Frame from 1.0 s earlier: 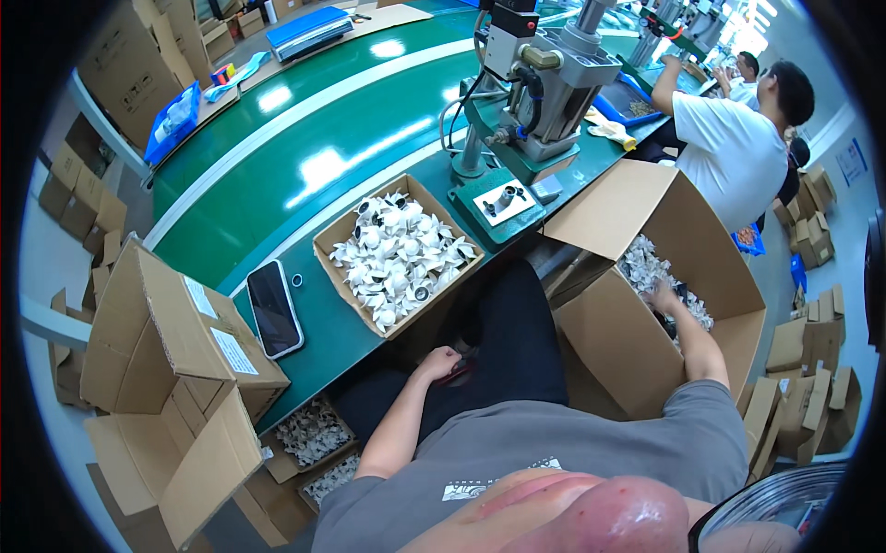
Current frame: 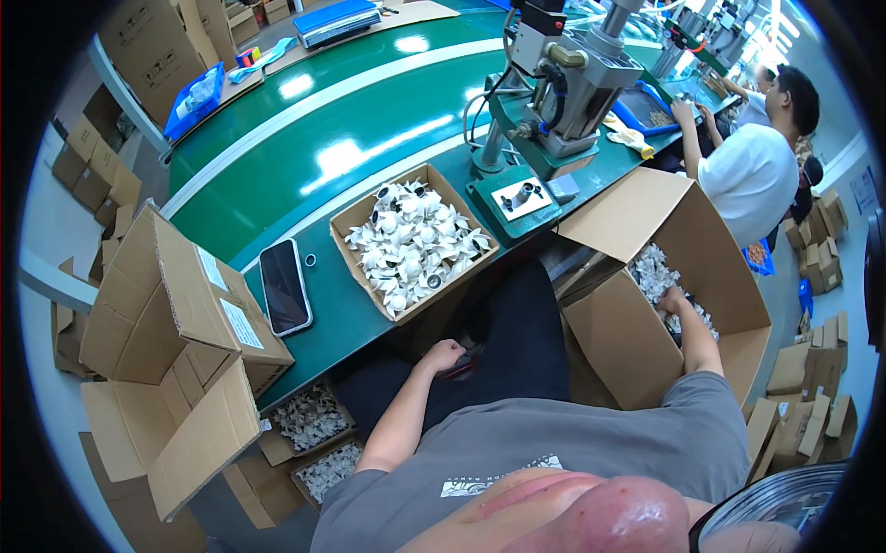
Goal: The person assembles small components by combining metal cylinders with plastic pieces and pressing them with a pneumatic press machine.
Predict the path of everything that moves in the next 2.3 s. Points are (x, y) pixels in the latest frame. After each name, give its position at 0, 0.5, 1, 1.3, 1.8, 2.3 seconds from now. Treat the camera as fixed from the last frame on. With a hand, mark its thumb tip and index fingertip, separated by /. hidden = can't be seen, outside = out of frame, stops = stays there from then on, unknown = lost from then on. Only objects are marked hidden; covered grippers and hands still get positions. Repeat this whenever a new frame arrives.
small white plastic piece: hidden (621, 197) (532, 186) stops
right hand: (659, 306)/(664, 305) (629, 196)/(618, 186) (536, 177)/(530, 175) (537, 177)/(529, 173) (538, 181)/(535, 187) (566, 192)/(560, 181)

